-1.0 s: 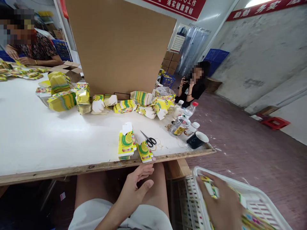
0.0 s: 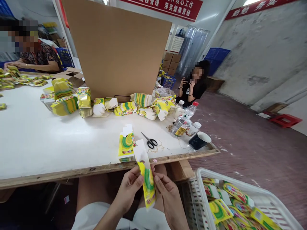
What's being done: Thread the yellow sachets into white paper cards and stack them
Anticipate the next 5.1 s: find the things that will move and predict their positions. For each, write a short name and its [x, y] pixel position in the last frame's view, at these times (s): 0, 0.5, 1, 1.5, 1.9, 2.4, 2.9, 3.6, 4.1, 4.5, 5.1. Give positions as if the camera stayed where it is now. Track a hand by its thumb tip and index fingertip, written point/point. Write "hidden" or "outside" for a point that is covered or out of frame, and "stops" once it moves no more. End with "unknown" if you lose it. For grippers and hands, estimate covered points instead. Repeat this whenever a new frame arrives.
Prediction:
yellow paper carton: [146, 175] [150, 177] [153, 195] [151, 186] [152, 192] hidden hidden hidden hidden hidden hidden
yellow paper carton: [126, 142] [126, 142] [126, 142] [126, 142] [126, 142] [128, 141] [132, 146] [138, 164] [144, 173] [147, 190] [147, 185]
left hand: [145, 176]/[150, 167] [147, 177]/[140, 159] [150, 193]/[148, 174] [150, 183]/[150, 166] [151, 185]/[149, 169] [132, 159]/[134, 149] [131, 163]/[134, 155] [134, 165]/[138, 158] [141, 173]/[136, 157] [144, 184]/[142, 160] [146, 180]/[147, 164]
right hand: [154, 178]/[151, 175] [155, 181]/[157, 166] [161, 176]/[158, 182] [156, 179]/[154, 166] [155, 175]/[154, 167] unknown

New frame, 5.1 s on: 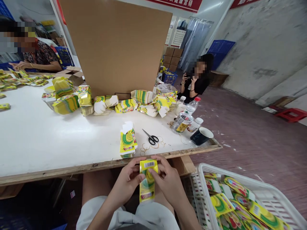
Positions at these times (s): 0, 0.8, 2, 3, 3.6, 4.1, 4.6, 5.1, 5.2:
yellow paper carton: [128, 139] [128, 139] [144, 165] [151, 182] [154, 186] [215, 189] hidden hidden hidden
yellow paper carton: hidden hidden [127, 140] [127, 140] [127, 140] [127, 139] [152, 154] [142, 171] [142, 171]
left hand: [147, 175]/[147, 160] [130, 153]/[134, 145] [143, 165]/[140, 156] [150, 177]/[149, 163] [153, 178]/[152, 165] [131, 154]/[133, 144] [139, 171]/[145, 164] [140, 176]/[148, 165] [142, 174]/[148, 164]
right hand: [150, 168]/[149, 159] [193, 178]/[193, 175] [149, 171]/[149, 172] [165, 167]/[161, 159] [155, 169]/[154, 163] [203, 178]/[204, 173] [154, 161]/[155, 158] [149, 172]/[149, 168] [148, 174]/[148, 169]

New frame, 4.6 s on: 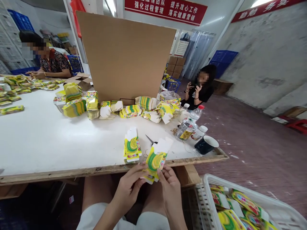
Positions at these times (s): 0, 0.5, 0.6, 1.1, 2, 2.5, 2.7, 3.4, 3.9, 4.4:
yellow paper carton: [156, 160] [146, 177] [147, 177] [153, 179] [157, 191] [169, 192] [254, 214] hidden hidden hidden
yellow paper carton: [132, 145] [132, 145] [132, 145] [132, 145] [132, 145] [132, 145] [133, 145] [155, 179] [153, 182] [150, 181]
left hand: [143, 177]/[149, 170] [144, 182]/[152, 171] [146, 180]/[151, 170] [150, 181]/[146, 160] [156, 189]/[157, 170] [155, 184]/[157, 168] [135, 161]/[137, 149] [149, 178]/[152, 164] [152, 189]/[158, 172] [152, 180]/[155, 175]
right hand: [157, 168]/[159, 164] [153, 179]/[152, 174] [152, 180]/[152, 175] [159, 181]/[162, 165] [160, 181]/[160, 169] [183, 184]/[180, 179] [227, 195]/[232, 190] [164, 181]/[161, 175] [157, 185]/[156, 177] [155, 187]/[154, 186]

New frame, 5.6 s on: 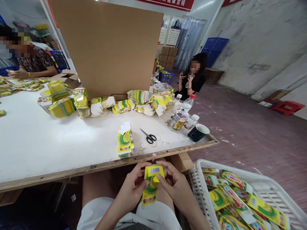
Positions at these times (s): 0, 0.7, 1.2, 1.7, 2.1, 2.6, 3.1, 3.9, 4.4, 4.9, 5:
yellow paper carton: [125, 139] [125, 139] [125, 140] [142, 167] [140, 168] [149, 171] [153, 183] [156, 188] hidden hidden hidden
yellow paper carton: hidden hidden hidden [125, 140] [125, 140] [125, 140] [125, 140] [125, 140] [127, 139] [154, 159] [152, 163]
left hand: [152, 180]/[152, 165] [138, 163]/[135, 147] [125, 156]/[130, 152] [136, 165]/[139, 154] [138, 164]/[144, 160] [146, 173]/[143, 157] [152, 181]/[151, 164] [158, 185]/[157, 169] [127, 156]/[133, 149] [150, 177]/[152, 163] [145, 171]/[145, 154]
right hand: [158, 174]/[156, 163] [205, 178]/[206, 172] [148, 160]/[145, 162] [151, 167]/[150, 164] [147, 172]/[146, 170] [155, 171]/[156, 158] [165, 166]/[161, 162] [161, 173]/[158, 169] [184, 171]/[182, 170] [162, 168]/[162, 165] [161, 171]/[159, 168]

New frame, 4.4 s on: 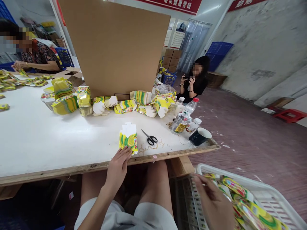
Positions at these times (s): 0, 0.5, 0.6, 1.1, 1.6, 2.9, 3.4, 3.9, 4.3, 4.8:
yellow paper carton: [129, 140] [156, 161] [154, 166] [148, 170] [153, 177] [162, 189] hidden hidden hidden hidden
yellow paper carton: hidden [126, 140] [126, 140] [126, 140] [126, 140] [126, 140] [129, 141] [150, 175] [144, 173] [153, 185]
left hand: [128, 157]/[135, 150] [150, 180]/[153, 165] [147, 173]/[147, 156] [146, 169]/[152, 167] [152, 181]/[149, 164] [154, 183]/[155, 165] [124, 158]/[130, 154] [145, 173]/[150, 161] [143, 170]/[149, 167] [153, 189]/[151, 170]
right hand: [186, 176]/[183, 174] [163, 171]/[162, 168] [162, 174]/[160, 170] [154, 178]/[152, 180] [159, 175]/[158, 163] [173, 176]/[169, 169] [185, 175]/[181, 173] [160, 180]/[159, 174] [151, 179]/[149, 180] [162, 179]/[160, 169]

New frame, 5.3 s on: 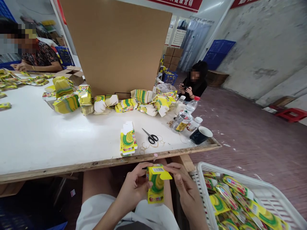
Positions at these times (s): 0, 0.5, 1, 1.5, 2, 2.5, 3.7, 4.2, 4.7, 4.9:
yellow paper carton: [156, 183] [158, 190] hidden hidden hidden hidden hidden hidden hidden hidden
yellow paper carton: [128, 139] [128, 139] [128, 138] [145, 153] [145, 173] [150, 168] [156, 187] hidden hidden hidden
yellow paper carton: hidden hidden hidden [128, 139] [128, 139] [128, 139] [128, 139] [128, 137] [148, 153] [151, 163]
left hand: [155, 183]/[155, 167] [157, 186]/[154, 167] [131, 154]/[132, 143] [137, 171]/[144, 165] [142, 173]/[151, 165] [145, 170]/[140, 153] [155, 183]/[153, 164] [131, 151]/[134, 143] [148, 182]/[157, 173] [141, 167]/[139, 150]
right hand: [170, 173]/[163, 167] [160, 174]/[158, 166] [220, 185]/[220, 178] [156, 160]/[153, 157] [153, 173]/[152, 170] [153, 174]/[156, 164] [156, 172]/[157, 164] [215, 187]/[217, 180] [157, 166]/[156, 162] [161, 174]/[159, 169]

